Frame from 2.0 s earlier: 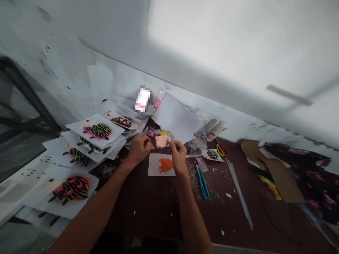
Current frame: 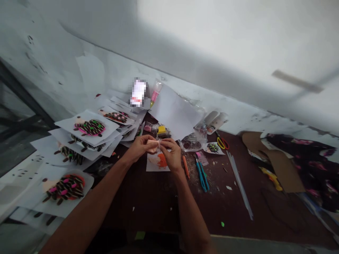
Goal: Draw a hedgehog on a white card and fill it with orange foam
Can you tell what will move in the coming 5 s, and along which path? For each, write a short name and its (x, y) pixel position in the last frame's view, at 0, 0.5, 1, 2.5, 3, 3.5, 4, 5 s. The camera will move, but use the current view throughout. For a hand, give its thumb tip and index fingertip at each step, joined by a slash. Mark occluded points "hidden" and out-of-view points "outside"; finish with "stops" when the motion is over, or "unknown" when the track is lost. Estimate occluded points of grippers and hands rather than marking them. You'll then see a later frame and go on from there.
packet of peach foam clay: (154, 145) (153, 145) (146, 138) (144, 136) stops
left hand: (160, 143)/(156, 143) (159, 143)/(155, 143) (152, 137)/(150, 135) (149, 150)/(154, 152) (148, 151)/(155, 152) stops
right hand: (160, 144)/(157, 144) (160, 145)/(155, 146) (165, 143)/(163, 144) (159, 167)/(156, 164) (160, 169)/(156, 163) (160, 173)/(155, 165) stops

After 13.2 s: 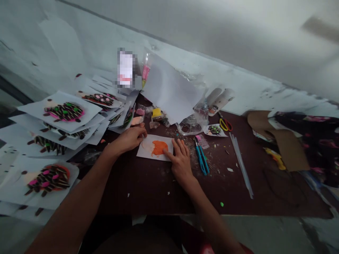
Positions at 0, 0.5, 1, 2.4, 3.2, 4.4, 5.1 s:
right hand: (172, 156)/(163, 149) (167, 158)/(158, 150) (165, 158)/(155, 152) (166, 153)/(158, 146) (166, 152)/(156, 144) (166, 154)/(156, 144) (164, 148)/(154, 142)

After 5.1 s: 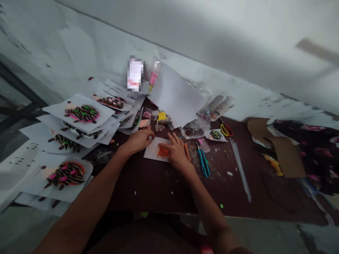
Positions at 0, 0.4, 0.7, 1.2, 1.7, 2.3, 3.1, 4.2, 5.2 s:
left hand: (150, 139)/(153, 139) (150, 139)/(154, 139) (150, 139)/(153, 139) (150, 139)/(153, 139) (150, 141)/(159, 143) stops
right hand: (168, 150)/(158, 144) (169, 148)/(158, 144) (167, 148)/(156, 144) (169, 148)/(158, 145) (169, 159)/(162, 152) (159, 159)/(158, 150) (159, 157)/(158, 148) (159, 162)/(158, 151) (160, 164)/(157, 152)

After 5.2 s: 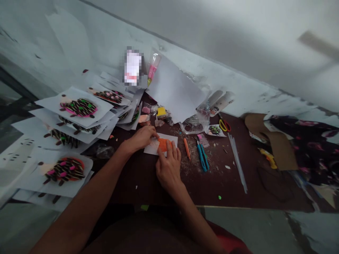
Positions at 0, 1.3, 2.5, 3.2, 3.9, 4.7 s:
right hand: (160, 159)/(157, 148) (156, 159)/(156, 149) (159, 154)/(163, 144) (157, 155)/(162, 143) (160, 154)/(165, 144) (163, 148)/(165, 139)

